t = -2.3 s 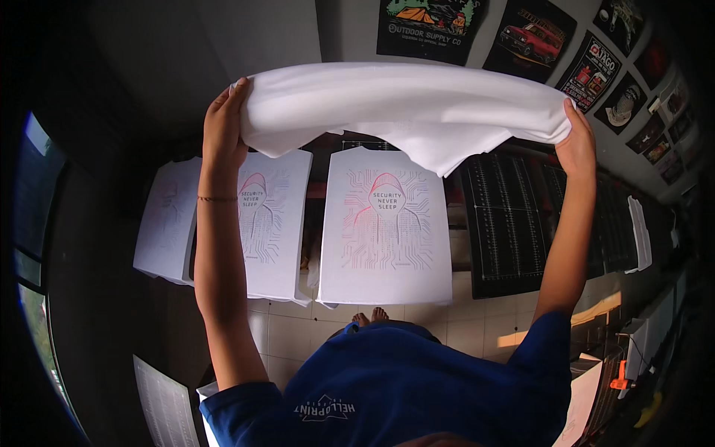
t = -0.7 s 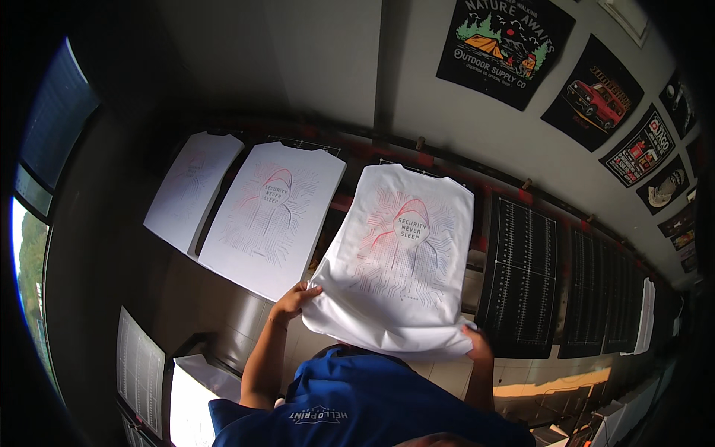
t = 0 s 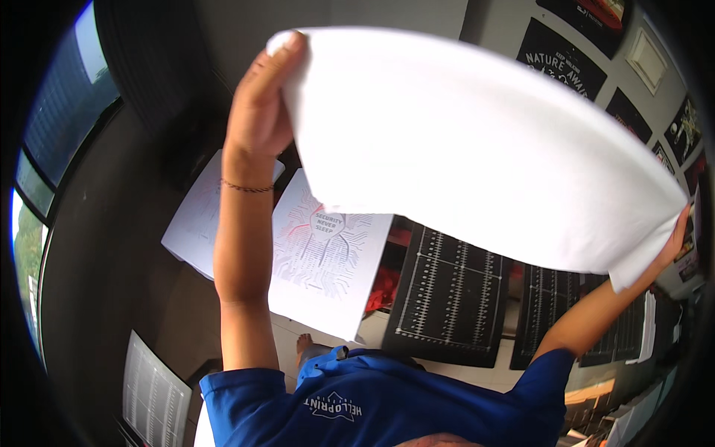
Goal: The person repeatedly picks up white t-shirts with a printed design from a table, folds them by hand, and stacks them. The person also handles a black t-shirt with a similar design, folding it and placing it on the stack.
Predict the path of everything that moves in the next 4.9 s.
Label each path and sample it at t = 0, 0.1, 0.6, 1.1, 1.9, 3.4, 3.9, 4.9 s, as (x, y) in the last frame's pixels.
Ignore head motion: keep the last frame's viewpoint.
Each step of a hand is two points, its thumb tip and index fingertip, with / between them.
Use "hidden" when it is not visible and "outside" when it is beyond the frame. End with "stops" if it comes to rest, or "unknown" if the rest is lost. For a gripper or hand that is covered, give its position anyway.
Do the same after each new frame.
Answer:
bunch of white printed t-shirts: (469, 151) (394, 140) (288, 143) (301, 246) (323, 248) (183, 138) (164, 184) (222, 211)
left hand: (290, 40)/(322, 40) (214, 39)/(241, 34) (203, 80)/(215, 84) (223, 259)/(230, 266) (246, 282)/(259, 291) (152, 83)/(159, 85) (132, 182)/(137, 183) (172, 230)/(183, 237)
right hand: (676, 206)/(658, 179) (652, 162)/(622, 144) (474, 104)/(463, 104) (386, 319)/(384, 318) (374, 327)/(363, 325) (257, 67)/(267, 70) (213, 208)/(224, 205) (247, 263)/(260, 264)

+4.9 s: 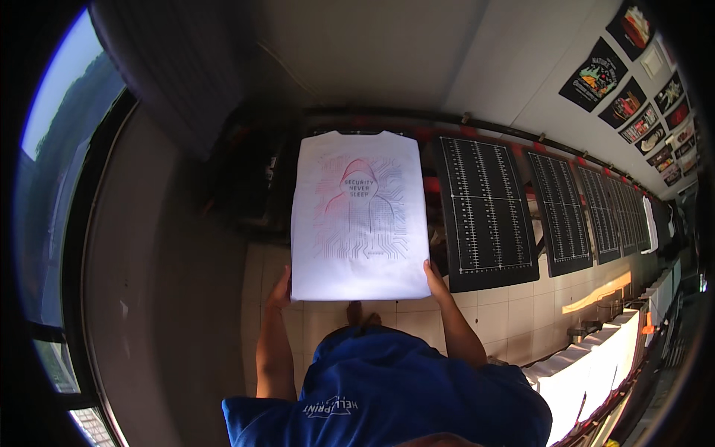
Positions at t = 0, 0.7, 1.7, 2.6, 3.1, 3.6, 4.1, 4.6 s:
bunch of white printed t-shirts: (360, 216) (357, 197) (641, 341) outside (492, 437) (478, 432) (479, 432) outside
left hand: (291, 268)/(302, 269) (275, 214)/(280, 209) (599, 20)/(602, 19) unknown
right hand: (425, 262)/(425, 256) (452, 203)/(439, 205) unknown

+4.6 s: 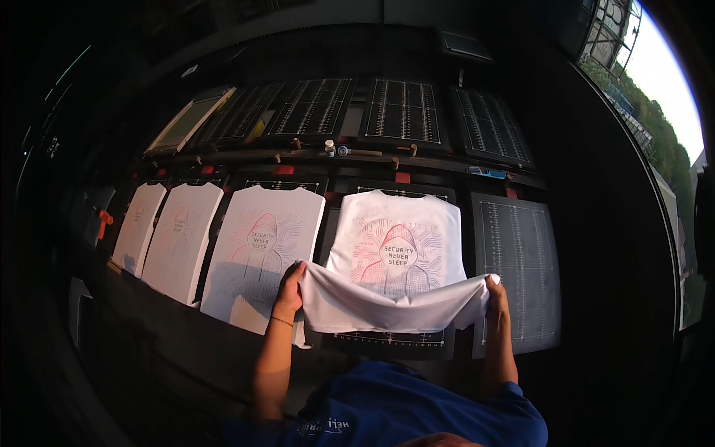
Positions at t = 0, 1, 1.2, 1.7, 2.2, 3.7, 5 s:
bunch of white printed t-shirts: (397, 263) (204, 192) (168, 162) (245, 265) (261, 267) (97, 187) (172, 243)
left hand: (301, 263)/(308, 257) (149, 132)/(155, 130) (119, 145)/(125, 141) (195, 294)/(201, 291) (207, 308)/(209, 305) (76, 173)/(82, 167) (142, 282)/(145, 280)
right hand: (487, 276)/(481, 274) (303, 87)/(308, 100) (264, 76)/(277, 87) (312, 325)/(311, 325) (328, 346)/(331, 352) (97, 156)/(115, 138) (199, 308)/(201, 309)

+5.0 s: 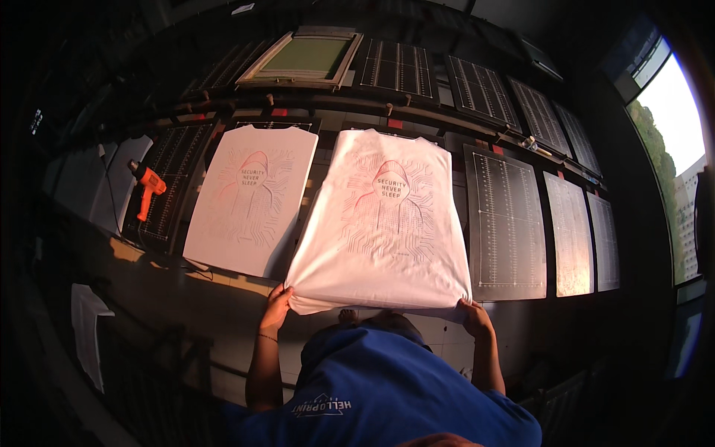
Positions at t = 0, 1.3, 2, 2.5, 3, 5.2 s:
bunch of white printed t-shirts: (385, 221) (402, 44) (200, 130) (204, 195) (241, 209) (39, 223)
left hand: (292, 288)/(295, 284) (257, 7)/(275, 12) (137, 72)/(147, 74) (144, 202)/(150, 202) (180, 255)/(184, 256) unknown
right hand: (462, 300)/(457, 301) (580, 90)/(569, 83) (336, 40)/(332, 48) (312, 210)/(313, 212) (310, 281)/(308, 282) unknown

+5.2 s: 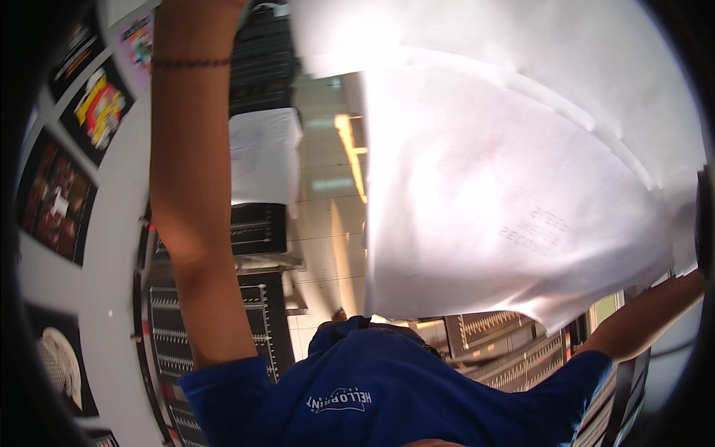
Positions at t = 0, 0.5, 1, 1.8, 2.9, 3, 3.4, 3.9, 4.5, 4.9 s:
bunch of white printed t-shirts: (503, 168) (260, 113) (161, 118) (242, 162) hidden hidden hidden hidden hidden hidden
bunch of white printed t-shirts: hidden hidden hidden hidden (466, 176) (466, 176) (466, 190) (499, 78) (461, 75) (465, 53)

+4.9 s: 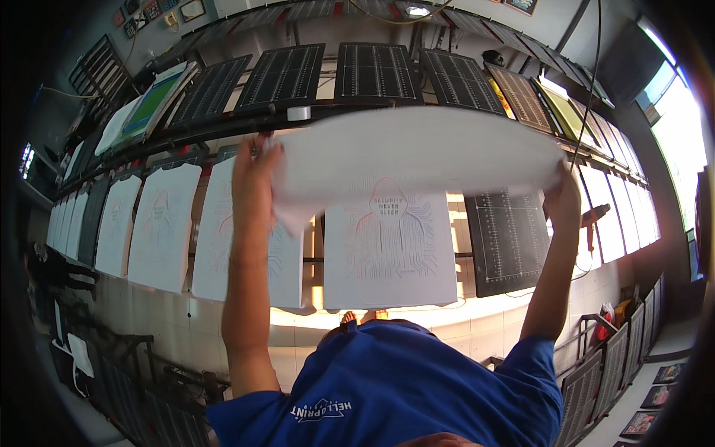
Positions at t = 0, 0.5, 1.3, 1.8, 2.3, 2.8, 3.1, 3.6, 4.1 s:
bunch of white printed t-shirts: (413, 154) (388, 230) (384, 225) (388, 215) (255, 139) (205, 137) (185, 186) (238, 241) (249, 229)
left hand: (274, 149)/(267, 150) (310, 292)/(303, 287) (314, 297)/(315, 294) (300, 245)/(302, 238) (95, 141)/(116, 126) (111, 120)/(119, 117) (118, 207)/(127, 202) (187, 291)/(192, 292) (202, 281)/(207, 282)
right hand: (558, 162)/(546, 158) (473, 276)/(469, 277) (459, 281)/(453, 282) (478, 228)/(469, 226) (521, 93)/(525, 71) (311, 49)/(309, 56) (300, 160)/(313, 159) (315, 297)/(314, 295) (320, 282)/(320, 280)

